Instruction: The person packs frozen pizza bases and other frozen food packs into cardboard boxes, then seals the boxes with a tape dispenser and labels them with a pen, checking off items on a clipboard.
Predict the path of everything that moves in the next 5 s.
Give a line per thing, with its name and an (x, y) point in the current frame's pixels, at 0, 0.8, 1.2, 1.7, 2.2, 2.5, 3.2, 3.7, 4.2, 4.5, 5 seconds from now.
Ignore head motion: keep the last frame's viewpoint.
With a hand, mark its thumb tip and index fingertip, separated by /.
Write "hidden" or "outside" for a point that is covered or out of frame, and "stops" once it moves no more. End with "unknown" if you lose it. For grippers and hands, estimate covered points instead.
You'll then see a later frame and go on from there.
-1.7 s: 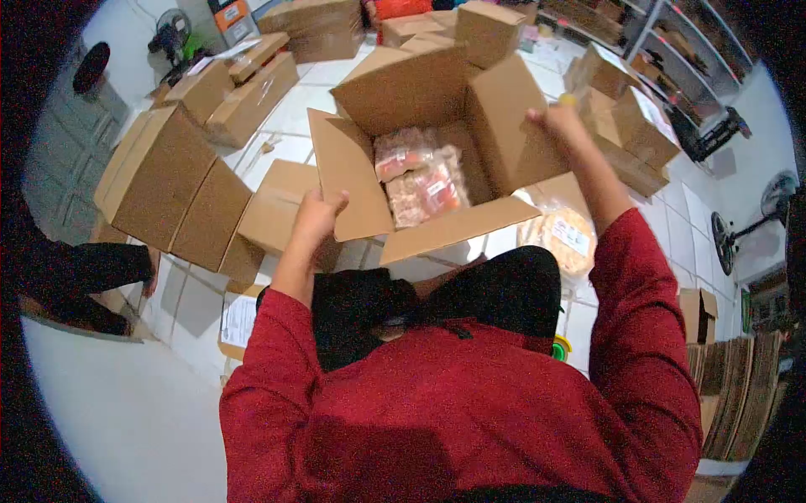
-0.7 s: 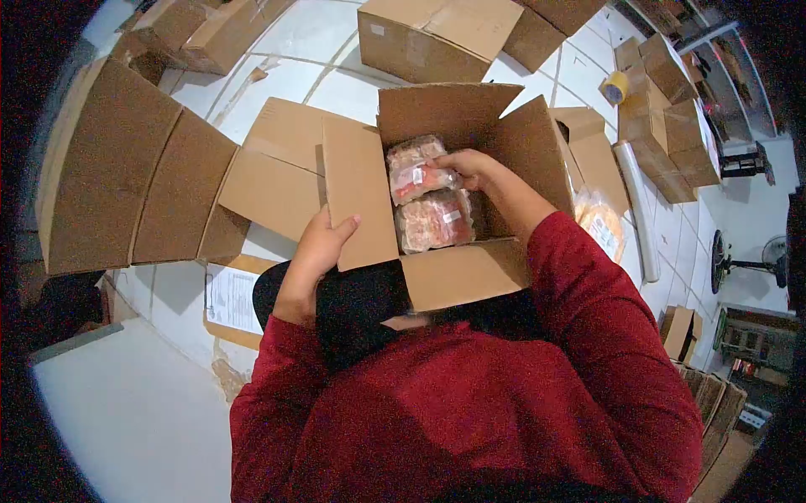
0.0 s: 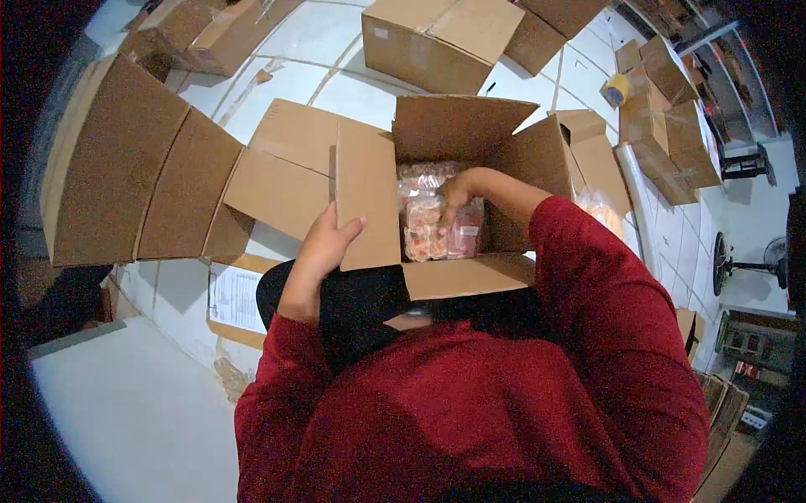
open cardboard box: (443, 201) (473, 204) stops
frozen food pack with orange-red label: (426, 179) (593, 193) (650, 187) (634, 175) (617, 172) (622, 171) (622, 178) (612, 175) (608, 178) (603, 180) (594, 172)
frozen food pack with red label: (443, 228) (611, 211) (640, 222) (614, 202) (605, 202) (607, 202) (606, 204) (598, 203) (598, 203) (595, 203) (590, 198)
frozen food pack with red label: hidden (488, 223) (450, 212) (460, 196) (455, 213) (462, 216) (442, 204) (436, 187) (432, 189) (432, 189) (459, 188)
left hand: (363, 218)/(352, 202) (471, 200)/(472, 168) (433, 251)/(463, 210) (447, 207)/(462, 175) (437, 212)/(429, 189) (452, 217)/(433, 182) (427, 203)/(409, 175) (434, 224)/(464, 210) (428, 216)/(453, 193) (426, 220)/(454, 192) (451, 229)/(479, 196)
right hand: (449, 232)/(443, 203) (626, 228)/(606, 186) (647, 245)/(618, 201) (624, 220)/(593, 190) (616, 222)/(587, 195) (616, 219)/(587, 194) (613, 217)/(588, 192) (604, 215)/(582, 198) (604, 214)/(580, 196) (600, 214)/(579, 196) (595, 209)/(578, 193)

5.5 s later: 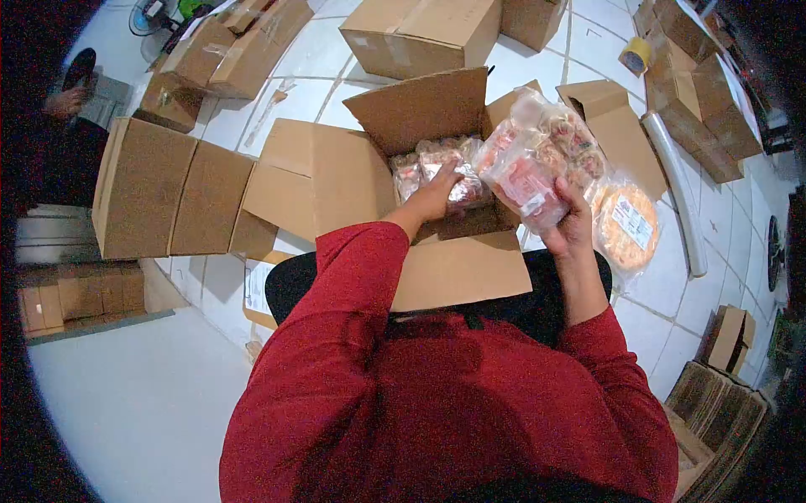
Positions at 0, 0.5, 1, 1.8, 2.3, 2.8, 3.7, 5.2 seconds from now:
frozen food pack with orange-red label: (506, 136) (494, 138) (542, 220) (501, 185) (503, 181) (498, 172) hidden (473, 159)
frozen food pack with red label: (544, 169) (534, 175) (586, 258) (545, 236) (544, 225) (539, 213) (456, 144) (454, 160)
frozen food pack with red label: (453, 172) (441, 179) (442, 189) (439, 194) (449, 172) (415, 183) (401, 178) (428, 180)
left hand: (457, 200)/(467, 171) (428, 157)/(428, 155) (428, 242)/(418, 222) (439, 191)/(427, 176) (447, 174)/(436, 177) (435, 200)/(444, 171) (425, 201)/(429, 167) (427, 203)/(422, 156)
right hand: (563, 181)/(542, 169) (548, 190)/(527, 174) (600, 297)/(583, 244) (561, 278)/(538, 230) (559, 246)/(545, 210) (552, 227)/(535, 209) (439, 154)/(466, 121) (456, 247)/(463, 236)

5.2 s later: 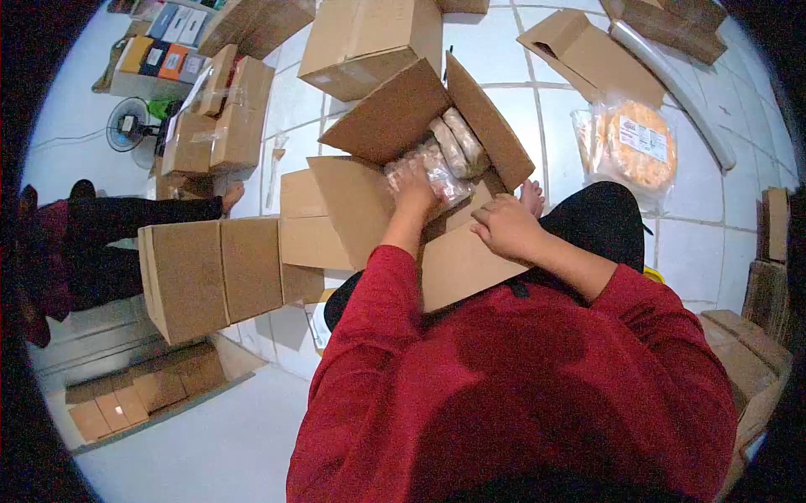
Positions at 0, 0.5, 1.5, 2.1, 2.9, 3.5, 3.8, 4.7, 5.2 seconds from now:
frozen food pack with red label: (450, 148) (450, 148) (429, 149) (453, 218) (445, 224) (445, 224) (445, 224) hidden hidden
frozen food pack with red label: (426, 176) (428, 177) (424, 185) (424, 185) (424, 185) (420, 183) (417, 196) stops
wrapped round pizza base: (640, 146) (640, 146) (640, 146) (640, 146) (640, 144) (648, 129) (640, 58) (424, 167) (336, 229)
left hand: (440, 197)/(419, 157) (446, 212)/(427, 166) (424, 159)/(404, 151) (434, 219)/(437, 211) (471, 173)/(443, 138) (442, 182)/(424, 159) (448, 212)/(436, 193) (390, 188)/(352, 185) (286, 283)/(286, 258)
right hand: (476, 227)/(479, 214) (479, 229)/(483, 217) (475, 226)/(480, 213) (474, 228)/(478, 215) (660, 155)/(681, 161) (676, 136)/(676, 128) (688, 94)/(695, 69) (444, 174)/(454, 146) (416, 186)/(409, 166)

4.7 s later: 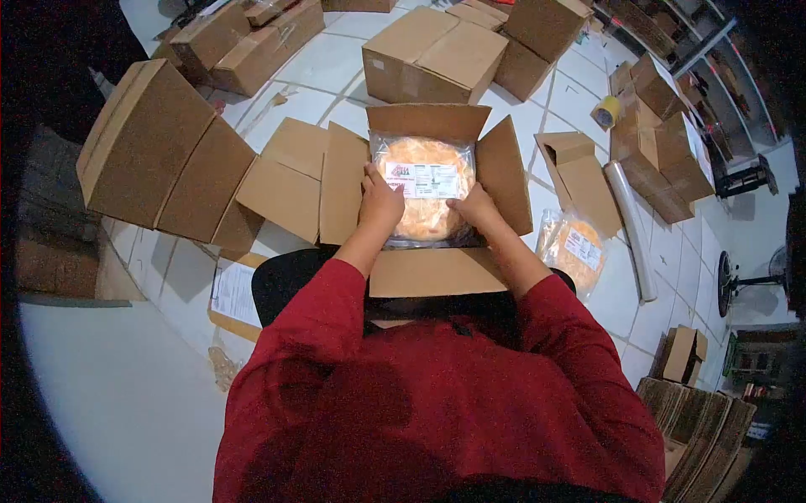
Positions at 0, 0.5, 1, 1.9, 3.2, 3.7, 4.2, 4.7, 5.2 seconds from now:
frozen food pack with red label: hidden hidden (410, 243) hidden (455, 177) (454, 180) (459, 186) (473, 213) hidden
wrapped round pizza base: (424, 187) (342, 192) (275, 283) (277, 285) (276, 289) (278, 285) (275, 283) (179, 270) (531, 295)
left hand: (396, 187)/(363, 165) (285, 209)/(288, 187) (241, 315)/(252, 294) (241, 315)/(255, 293) (236, 318)/(255, 297) (239, 313)/(257, 292) (259, 284)/(279, 267) (275, 280)/(295, 233) (456, 297)/(464, 265)
right hand: (448, 201)/(464, 185) (438, 196)/(433, 178) (424, 246)/(425, 225) (430, 246)/(424, 228) (444, 186)/(451, 176) (446, 190)/(457, 171) (442, 198)/(454, 172) (558, 295)/(570, 278) (586, 334)/(563, 296)

